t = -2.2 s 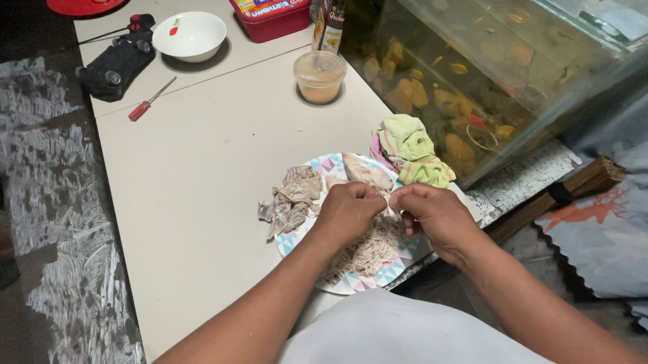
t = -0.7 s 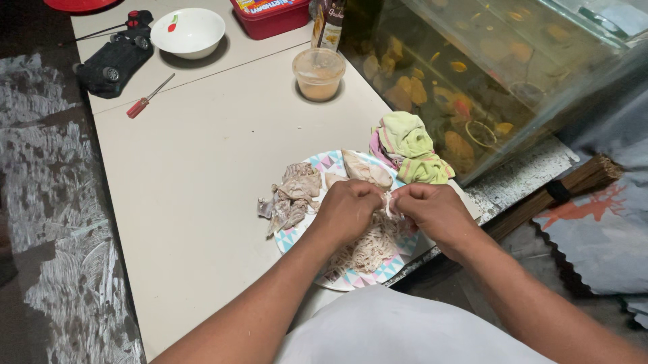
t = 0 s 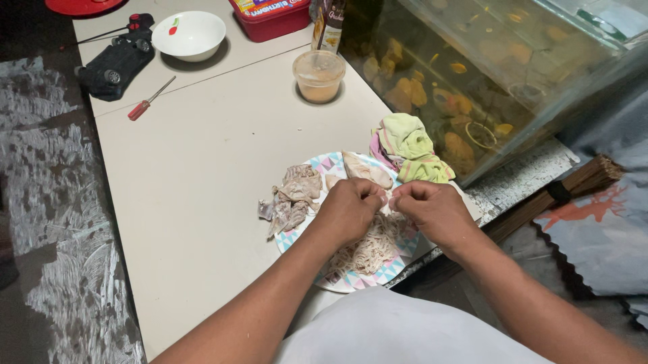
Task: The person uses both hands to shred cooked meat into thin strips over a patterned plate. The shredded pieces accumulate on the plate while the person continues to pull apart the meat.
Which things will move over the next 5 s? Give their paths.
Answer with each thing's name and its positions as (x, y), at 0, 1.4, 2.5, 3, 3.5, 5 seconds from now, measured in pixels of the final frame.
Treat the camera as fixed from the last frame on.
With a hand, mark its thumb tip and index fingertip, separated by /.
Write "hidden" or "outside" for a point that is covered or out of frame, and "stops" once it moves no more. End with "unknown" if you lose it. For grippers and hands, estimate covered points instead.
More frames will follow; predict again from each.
left hand: (382, 198)/(381, 198) (387, 198)/(384, 200) (382, 200)/(381, 204) (377, 196)/(376, 196) (398, 197)/(382, 214) (384, 200)/(377, 206)
right hand: (393, 199)/(392, 203) (405, 200)/(401, 201) (403, 197)/(399, 202) (410, 195)/(404, 199) (400, 194)/(395, 198) (399, 199)/(399, 208)

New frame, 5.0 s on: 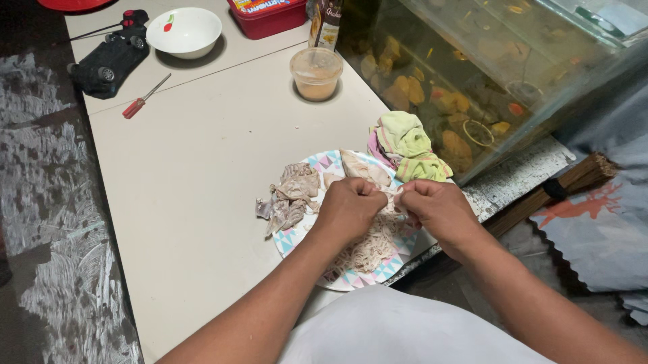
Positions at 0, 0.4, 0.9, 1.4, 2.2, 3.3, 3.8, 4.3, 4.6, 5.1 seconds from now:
left hand: (382, 198)/(376, 204) (382, 202)/(380, 201) (372, 196)/(367, 199) (383, 200)/(376, 203) (386, 199)/(380, 199) (370, 200)/(363, 210) (382, 200)/(381, 208) (377, 195)/(373, 199) stops
right hand: (398, 197)/(398, 206) (393, 197)/(397, 209) (401, 194)/(400, 203) (395, 199)/(395, 208) (393, 197)/(399, 208) (399, 202)/(392, 205) (397, 201)/(397, 187) (406, 191)/(409, 188) (395, 196)/(392, 202) (399, 195)/(391, 201)

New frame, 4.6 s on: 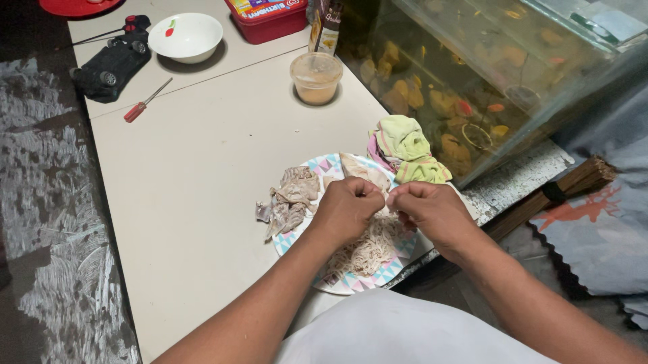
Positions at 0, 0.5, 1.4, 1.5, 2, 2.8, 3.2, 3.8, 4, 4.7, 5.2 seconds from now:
right hand: (394, 198)/(391, 205) (398, 198)/(390, 204) (401, 194)/(398, 197) (407, 190)/(404, 191) (395, 197)/(392, 206) (399, 199)/(392, 203) (397, 199)/(392, 206) (400, 199)/(393, 204) (397, 201)/(392, 208) (397, 198)/(395, 208) (404, 199)/(402, 205)

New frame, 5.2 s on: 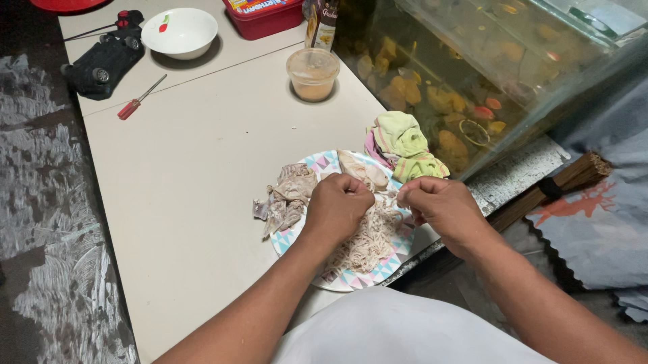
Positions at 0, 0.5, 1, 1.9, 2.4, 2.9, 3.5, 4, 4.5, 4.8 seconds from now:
left hand: (367, 198)/(362, 201) (372, 199)/(368, 202) (384, 199)/(379, 207) (380, 193)/(380, 200) (382, 199)/(381, 201) (381, 194)/(381, 201) (380, 194)/(381, 199) (389, 195)/(388, 199) (386, 193)/(383, 201) (378, 189)/(372, 196)
right hand: (402, 196)/(399, 203) (403, 197)/(399, 194) (392, 197)/(392, 183) (397, 194)/(392, 191) (401, 193)/(401, 184) (397, 192)/(395, 198) (397, 195)/(391, 204) (400, 194)/(396, 200) (397, 192)/(392, 196) (408, 187)/(403, 188)

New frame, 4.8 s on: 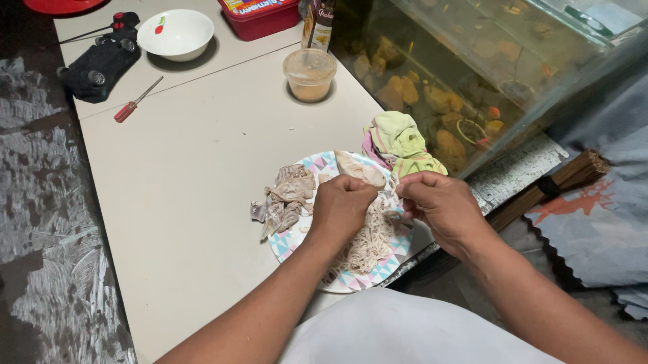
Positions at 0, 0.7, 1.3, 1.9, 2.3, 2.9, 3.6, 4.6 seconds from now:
right hand: (404, 189)/(399, 189) (397, 191)/(393, 192) (392, 193)/(389, 196) stops

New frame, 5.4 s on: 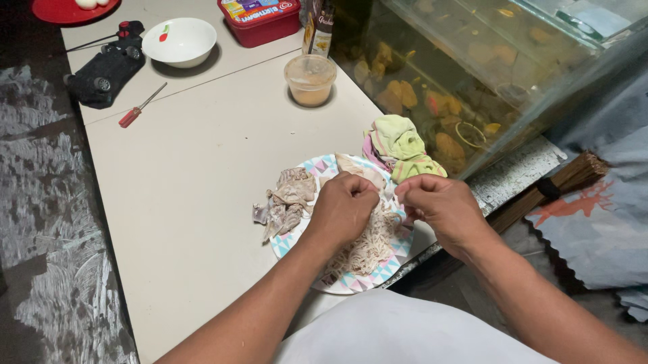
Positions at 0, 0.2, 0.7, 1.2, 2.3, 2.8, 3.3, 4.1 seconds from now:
small piece of cooked white meat: (387, 196) (392, 198) (392, 194) (388, 195) (384, 203) (355, 210) (375, 211) (386, 201)
left hand: (374, 195)/(371, 199) (384, 197)/(377, 203) (380, 189)/(380, 199) (383, 192)/(381, 198) (366, 198)/(365, 199) (354, 211)/(354, 210) (361, 215)/(359, 216) (373, 196)/(369, 205)
right hand: (403, 196)/(399, 196) (398, 196)/(401, 189) (408, 189)/(411, 184) (395, 192)/(395, 186) (401, 201)/(396, 199) (390, 211)/(388, 211) (388, 205)/(389, 211) (403, 192)/(398, 197)

